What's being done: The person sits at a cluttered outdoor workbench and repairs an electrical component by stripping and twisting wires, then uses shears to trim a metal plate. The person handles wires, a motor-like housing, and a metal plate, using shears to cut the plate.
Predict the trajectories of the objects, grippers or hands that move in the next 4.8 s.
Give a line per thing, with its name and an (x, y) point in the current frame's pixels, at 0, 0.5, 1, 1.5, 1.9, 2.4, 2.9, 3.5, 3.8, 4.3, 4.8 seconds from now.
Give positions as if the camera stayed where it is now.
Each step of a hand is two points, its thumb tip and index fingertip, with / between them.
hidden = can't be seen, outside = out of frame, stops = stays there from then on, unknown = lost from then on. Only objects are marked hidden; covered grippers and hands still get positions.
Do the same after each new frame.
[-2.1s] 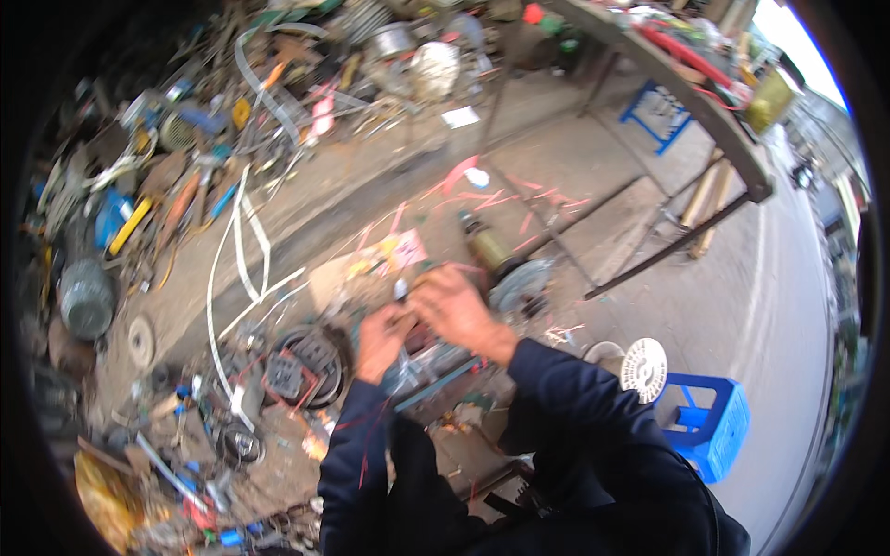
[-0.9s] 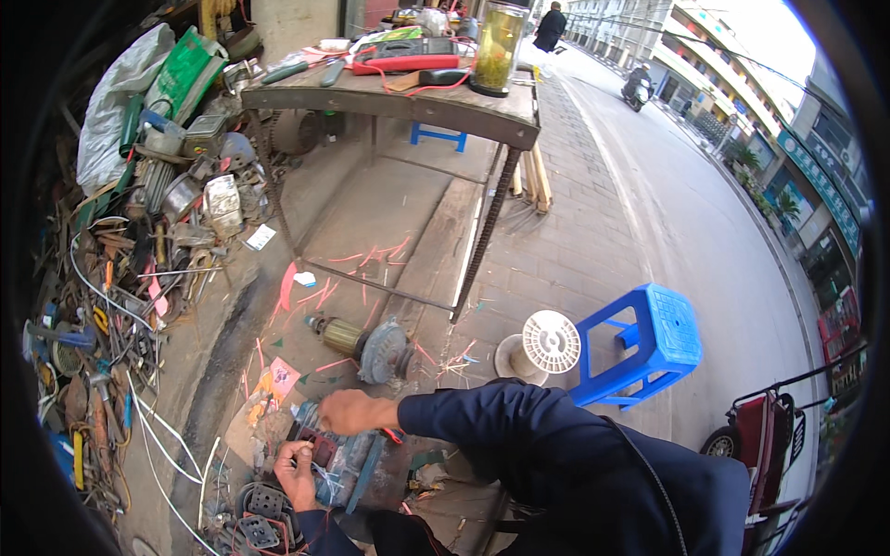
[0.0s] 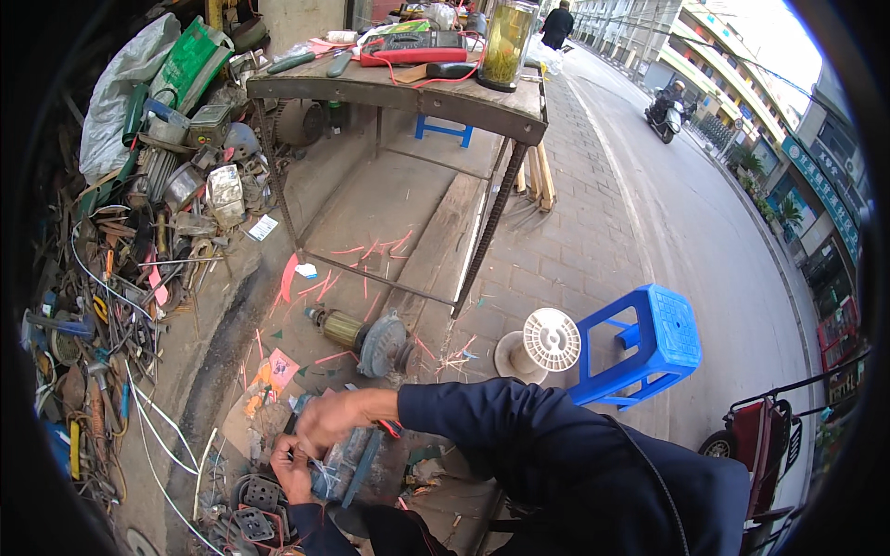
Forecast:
white motor lead wire: (296, 446) (304, 437) (306, 440) (312, 442) (316, 445) (292, 437) (284, 441) (273, 445) stops
white motor lead wire: hidden hidden hidden hidden hidden (333, 459) (323, 450) (342, 419) (334, 424) (325, 424) (336, 430)
left hand: (305, 442)/(305, 446) (308, 441)/(309, 445) (310, 443)/(310, 444) (316, 437)/(318, 437) (317, 435)/(319, 436) (280, 417)/(284, 424) (292, 448)/(286, 445) (331, 435)/(331, 432) (327, 431)/(327, 431) (313, 432)/(317, 436) (320, 434)/(323, 438)
right hand: (321, 444)/(321, 448) (324, 411)/(316, 409) (335, 424)/(339, 420) (335, 446)/(340, 453) (345, 435)/(348, 443) (308, 389)/(306, 383) (340, 457)/(349, 460) (349, 410)/(351, 406) (356, 389)/(345, 383) (354, 406)/(340, 402) (362, 435)/(363, 433)

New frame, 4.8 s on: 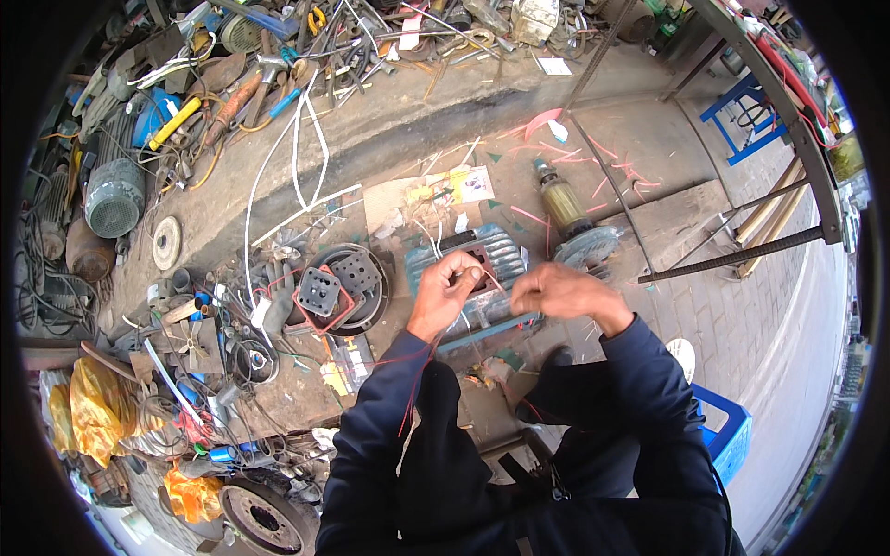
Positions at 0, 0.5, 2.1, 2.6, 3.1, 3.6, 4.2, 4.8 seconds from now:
white motor lead wire: (489, 278) (487, 279) (482, 275) (486, 276) (474, 281) (472, 288) (480, 276) (490, 263)
right hand: (519, 305)/(517, 303) (520, 279)/(513, 288) (517, 247)/(514, 247) (517, 278)/(518, 276) (498, 300)/(490, 301) (496, 311)/(487, 314) (492, 269)/(486, 274) (508, 244)/(501, 256)

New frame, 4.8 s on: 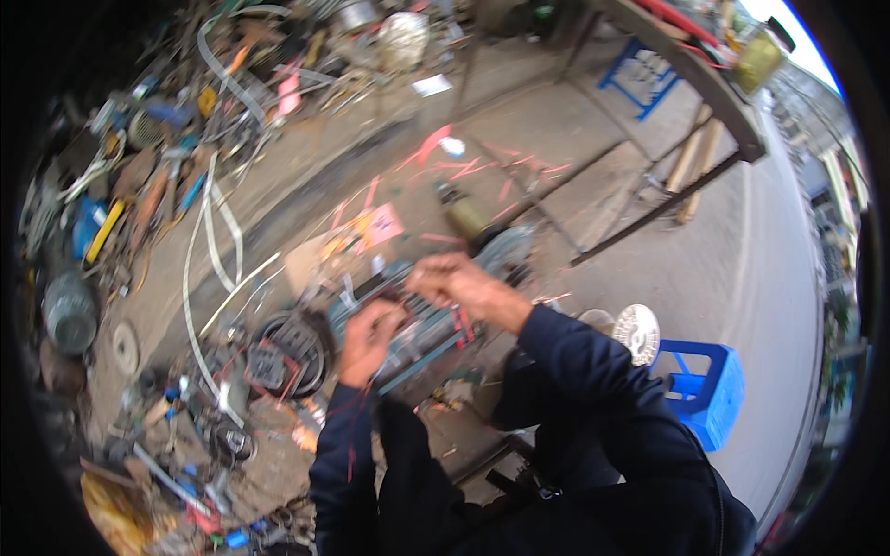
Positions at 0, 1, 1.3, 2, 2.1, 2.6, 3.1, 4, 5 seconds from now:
white motor lead wire: (402, 300) (367, 291) stops
white motor lead wire: hidden (410, 344) (423, 328) (418, 333) (417, 330) (419, 322) stops
left hand: (394, 317)/(399, 317) (403, 341)/(406, 333) (415, 333)/(416, 324) (407, 337)/(407, 331) (404, 334)/(404, 330) (414, 317)/(413, 313) (415, 319)/(414, 318) stops
right hand: (415, 277)/(411, 290) (422, 376)/(432, 372) (440, 328)/(442, 325) (442, 325)/(435, 327) (441, 324)/(435, 327) (449, 318)/(434, 333) (455, 275)/(451, 295) (433, 305)/(443, 300) (434, 289)/(434, 295)

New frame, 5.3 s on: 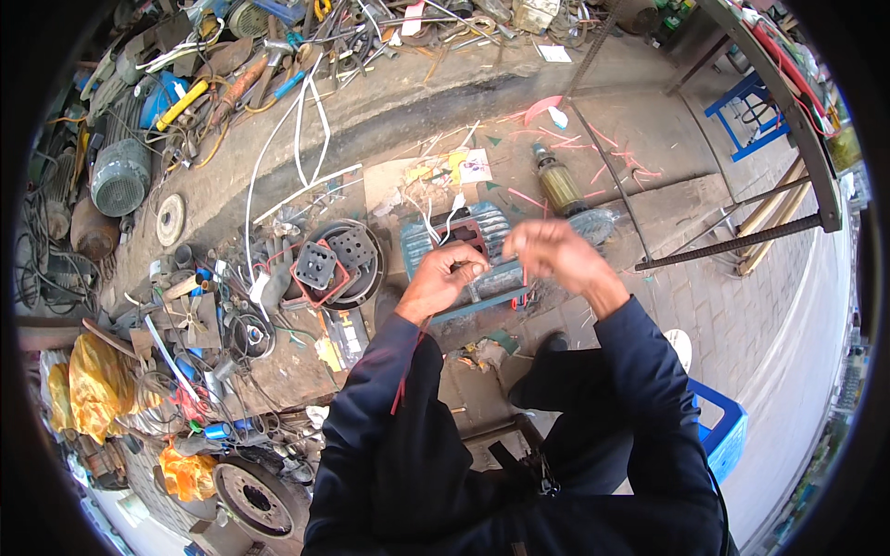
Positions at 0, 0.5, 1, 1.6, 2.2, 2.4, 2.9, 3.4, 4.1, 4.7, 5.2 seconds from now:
white motor lead wire: (487, 268) (488, 268) (482, 272) (485, 267) (488, 262) (485, 270) (483, 272) (483, 271) (444, 239) (446, 228) (446, 228)
white motor lead wire: hidden hidden hidden hidden hidden hidden hidden hidden (447, 284) (471, 262) (477, 258)
left hand: (482, 270)/(485, 268) (480, 267)/(483, 267) (479, 263)/(481, 265) (478, 262)/(481, 264) (478, 265)/(482, 267) (478, 262)/(480, 264) (479, 266)/(481, 267) (478, 265)/(480, 266) (450, 216)/(448, 207) (459, 265)/(462, 253) (468, 267)/(471, 259)
right hand: (513, 256)/(508, 264) (511, 249)/(511, 253) (508, 299)/(505, 304) (513, 240)/(502, 255) (514, 237)/(506, 240) (511, 302)/(507, 309) (508, 297)/(509, 310) (513, 293)/(509, 303) (462, 291)/(458, 274) (480, 259)/(479, 255) (488, 252)/(485, 246)

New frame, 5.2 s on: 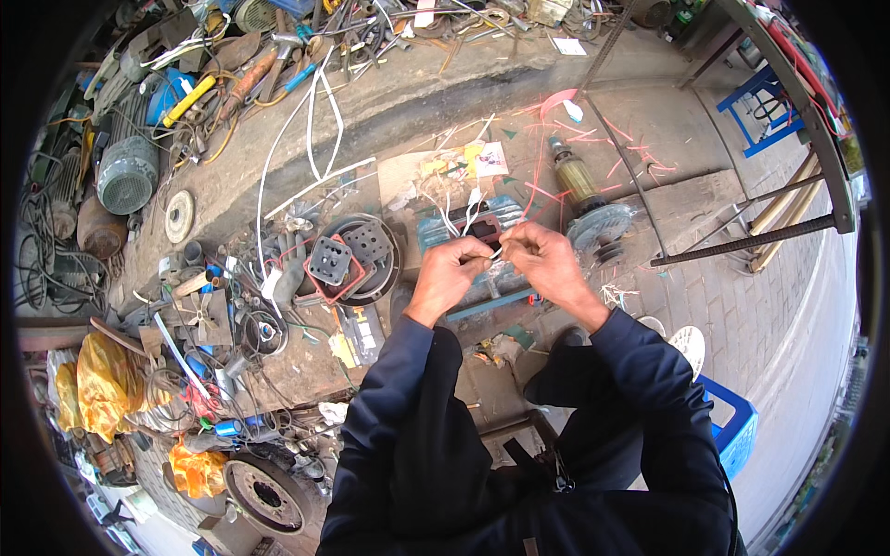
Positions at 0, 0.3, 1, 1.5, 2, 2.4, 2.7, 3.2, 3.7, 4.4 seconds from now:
white motor lead wire: (496, 253) (490, 244) (506, 256) (493, 256) (489, 261) (498, 256) (493, 276) (497, 264) (495, 271) (504, 263)
left hand: (487, 263)/(489, 255) (484, 251)/(485, 246) (497, 263)/(498, 257) (487, 264)/(483, 263) (482, 264)/(478, 267) (485, 267)/(482, 267) (488, 270)/(489, 268) (497, 269)/(494, 269) (495, 270)/(493, 268) (500, 271)/(501, 268)
right hand: (507, 247)/(504, 241) (505, 255)/(507, 248) (525, 240)/(517, 253) (511, 243)/(520, 237) (507, 267)/(516, 257) (523, 246)/(517, 252) (519, 305)/(516, 310) (526, 249)/(521, 252) (523, 308)/(519, 309) (526, 239)/(519, 243)

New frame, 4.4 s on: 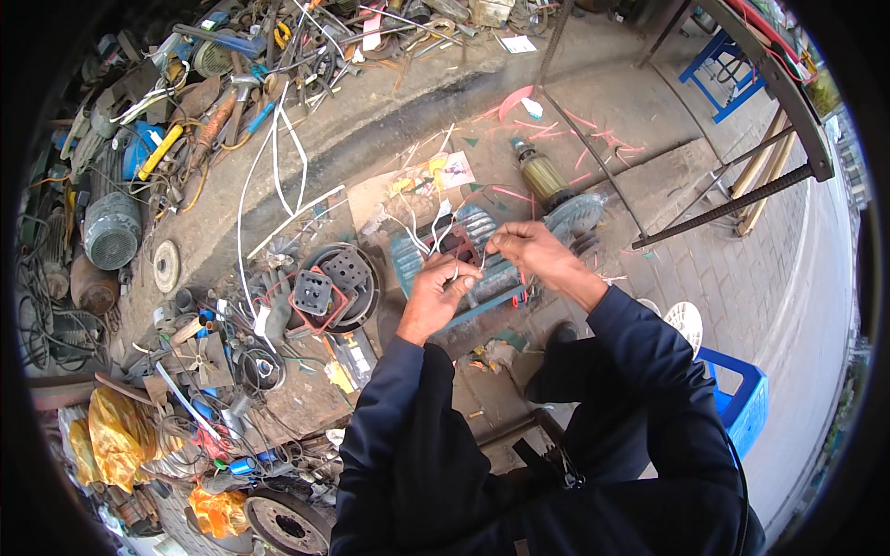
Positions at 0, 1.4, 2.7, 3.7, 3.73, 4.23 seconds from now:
white motor lead wire: (477, 271) (477, 277) (460, 276) (467, 260) (467, 260) (463, 246)
left hand: (474, 280)/(476, 277) (472, 278)/(478, 276) (465, 278)/(460, 282) (465, 272)/(464, 265) (466, 272)/(465, 264) (458, 256)/(459, 251)
right hand: (496, 244)/(490, 249) (500, 273)/(497, 287) (482, 252)/(478, 252) (470, 247)/(465, 243) (470, 245)/(467, 242) (477, 241)/(475, 241)

